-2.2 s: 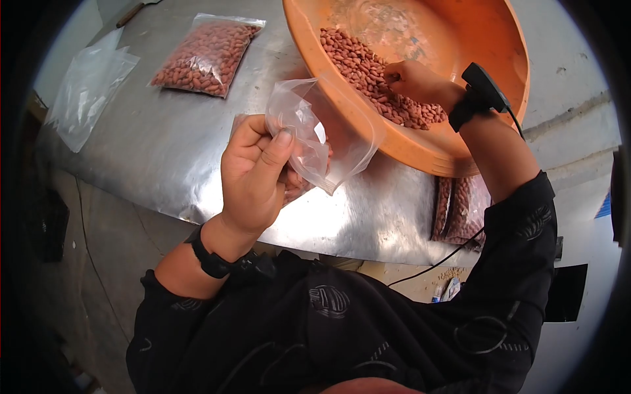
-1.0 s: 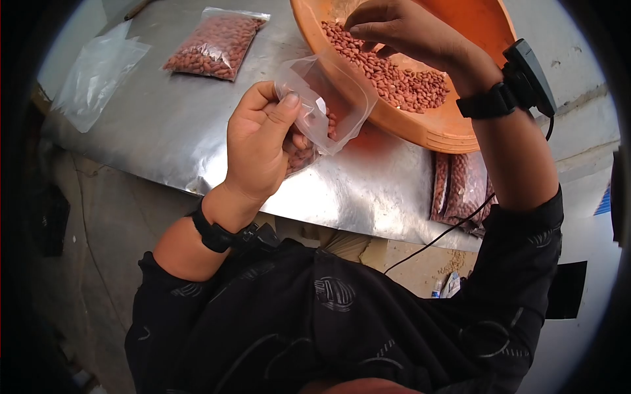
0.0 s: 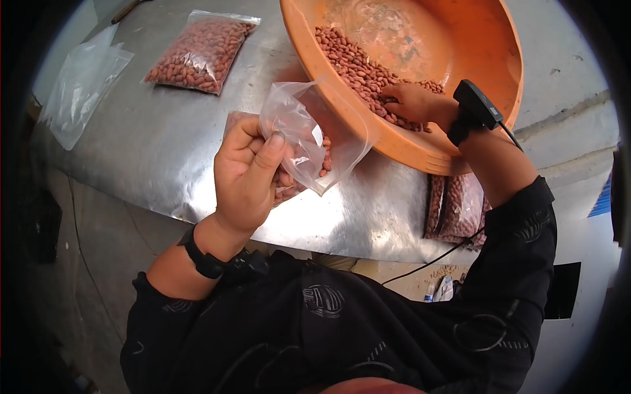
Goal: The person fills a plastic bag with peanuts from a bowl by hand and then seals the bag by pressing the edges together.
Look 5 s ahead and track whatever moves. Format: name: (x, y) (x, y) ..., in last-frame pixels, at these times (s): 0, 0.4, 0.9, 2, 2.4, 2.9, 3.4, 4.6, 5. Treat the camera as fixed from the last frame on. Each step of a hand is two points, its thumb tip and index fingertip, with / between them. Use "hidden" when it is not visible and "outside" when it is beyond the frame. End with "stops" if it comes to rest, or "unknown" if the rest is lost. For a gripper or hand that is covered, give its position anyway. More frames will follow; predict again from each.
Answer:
clear zip bag of peanuts: (311, 141) (312, 149) (334, 161) (316, 146) (314, 143) (314, 143) (310, 141) (318, 156) (334, 176)
left hand: (275, 137)/(279, 131) (283, 137)/(288, 133) (311, 125)/(312, 128) (283, 145)/(286, 138) (280, 149)/(285, 137) (279, 148)/(283, 140) (282, 150)/(283, 143) (296, 144)/(299, 143) (315, 136)/(313, 133)
right hand: (390, 108)/(387, 100) (402, 97)/(401, 93) (328, 94)/(332, 98) (410, 127)/(395, 120) (431, 113)/(416, 110) (401, 105)/(376, 103) (398, 90)/(408, 81) (391, 68)/(393, 71) (330, 129)/(329, 116)

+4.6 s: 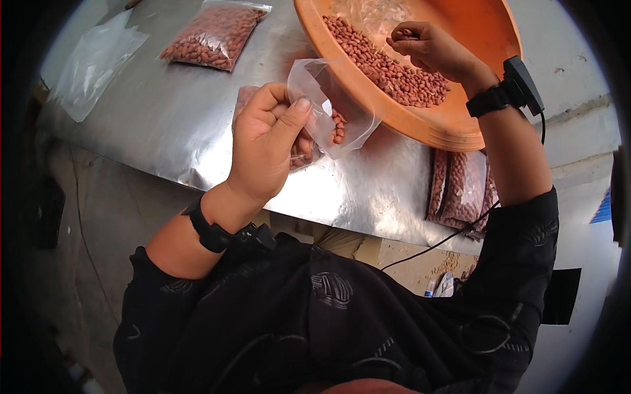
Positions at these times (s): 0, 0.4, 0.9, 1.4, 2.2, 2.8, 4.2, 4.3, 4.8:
clear zip bag of peanuts: (323, 113) (337, 127) (314, 116) (305, 107) (312, 113) (329, 128) (302, 110) stops
left hand: (304, 100)/(306, 102) (321, 87)/(319, 89) (287, 103)/(290, 102) (286, 114)/(291, 111) (289, 112)/(294, 110) (313, 90)/(317, 91) (288, 138)/(291, 136) stops
right hand: (393, 49)/(395, 53) (334, 92)/(334, 83) (371, 46)/(368, 40) (357, 64)/(364, 56) (383, 53)/(385, 54) (329, 106)/(329, 100) (344, 66)/(337, 47) (347, 67)/(342, 50) (373, 68)/(370, 63)

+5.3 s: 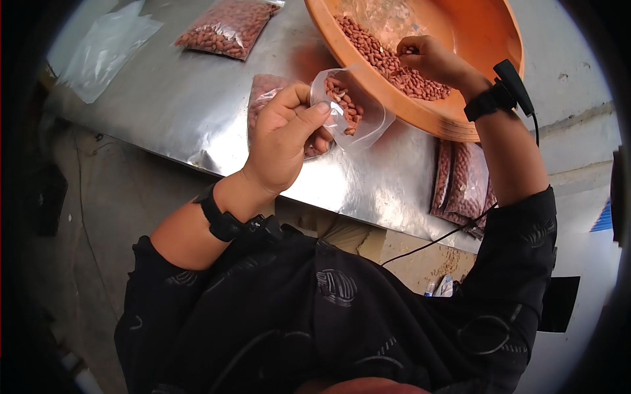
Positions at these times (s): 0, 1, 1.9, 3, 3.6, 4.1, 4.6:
clear zip bag of peanuts: (335, 110) (333, 104) hidden (332, 111) (331, 106) (320, 102) (316, 96)
left hand: (321, 104)/(324, 107) (310, 96)/(315, 95) unknown
right hand: (401, 58)/(403, 59) (364, 64)/(357, 55) (373, 75)/(374, 66) (351, 101)/(343, 92) (352, 74)/(344, 73) (429, 79)/(428, 70) (404, 80)/(408, 74)

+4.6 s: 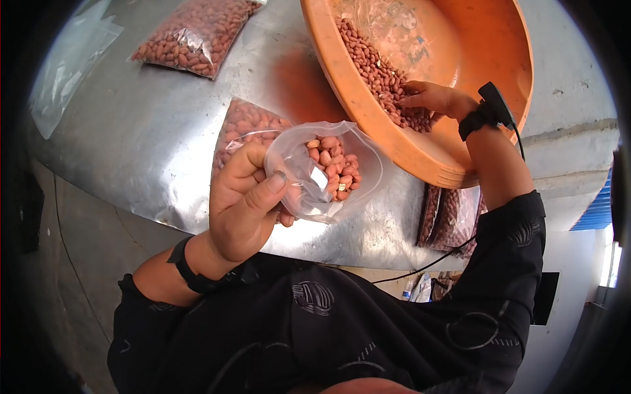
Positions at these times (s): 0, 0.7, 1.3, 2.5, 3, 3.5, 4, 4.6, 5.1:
clear zip bag of peanuts: (308, 165) (312, 175) (317, 215) (306, 168) (311, 172) (324, 196) (330, 201) (327, 212) (353, 206)
left hand: (274, 177)/(282, 173) (279, 172)/(290, 167) (300, 183)/(310, 185) (262, 168)/(276, 158) (263, 168)/(276, 164) (286, 170)/(295, 173) (297, 178)/(298, 182) (353, 151)/(345, 156) (352, 294)/(392, 278)
right hand: (402, 103)/(405, 93) (411, 85)/(412, 87) (330, 189)/(312, 162) (370, 95)/(374, 68) (400, 89)/(398, 86) (378, 173)/(377, 163) (365, 157)/(351, 129) (423, 133)/(431, 126) (496, 132)/(486, 143)

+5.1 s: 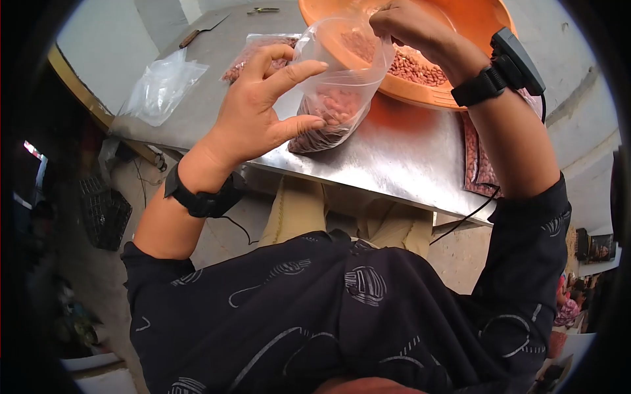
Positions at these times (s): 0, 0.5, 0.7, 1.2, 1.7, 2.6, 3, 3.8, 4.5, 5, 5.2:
clear zip bag of peanuts: (337, 94) (354, 104) (363, 98) (362, 93) (358, 97) (370, 107) (371, 106) (358, 99) (352, 96) stops
left hand: (312, 93)/(312, 67) (287, 50)/(284, 49) (303, 46)/(300, 48) (306, 45)/(309, 38) (285, 48)/(294, 43) (416, 64)/(411, 55) (408, 61)/(403, 52) (315, 49)/(309, 46) (284, 56)/(291, 53) stops
right hand: (386, 25)/(394, 35) (417, 40)/(429, 53) (423, 42)/(427, 58) (416, 58)/(409, 52) (429, 65)/(424, 66) (431, 72)/(428, 68) (432, 75)/(432, 73) (431, 72)/(431, 72) (429, 69)/(426, 65) (430, 71)/(428, 68) (432, 72)/(430, 70)

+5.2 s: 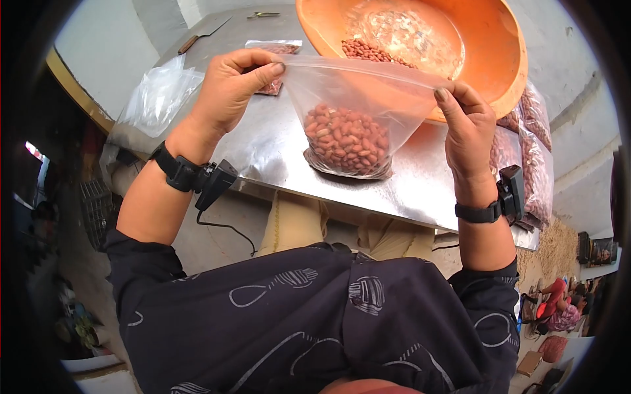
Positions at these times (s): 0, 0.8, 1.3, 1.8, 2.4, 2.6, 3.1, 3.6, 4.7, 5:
clear zip bag of peanuts: (351, 120) (354, 119) (353, 120) (352, 122) (354, 122) (354, 122) (355, 124) (360, 125) (363, 143) (359, 132)
left hand: (276, 69)/(284, 64) (288, 71)/(292, 69) (300, 77)/(302, 70) (299, 77)/(300, 73) (307, 83)/(309, 75) (306, 80)/(308, 74) (306, 83)/(309, 73) (318, 85)/(322, 75) (404, 97)/(435, 62) (412, 80)/(431, 45)
right hand: (439, 91)/(436, 87) (438, 93)/(435, 90) (437, 95)/(433, 90) (437, 94)/(433, 90) (436, 94)/(432, 90) (437, 94)/(432, 90) (437, 94)/(431, 92) (436, 100)/(431, 93) (420, 102)/(414, 97) (428, 90)/(424, 84)

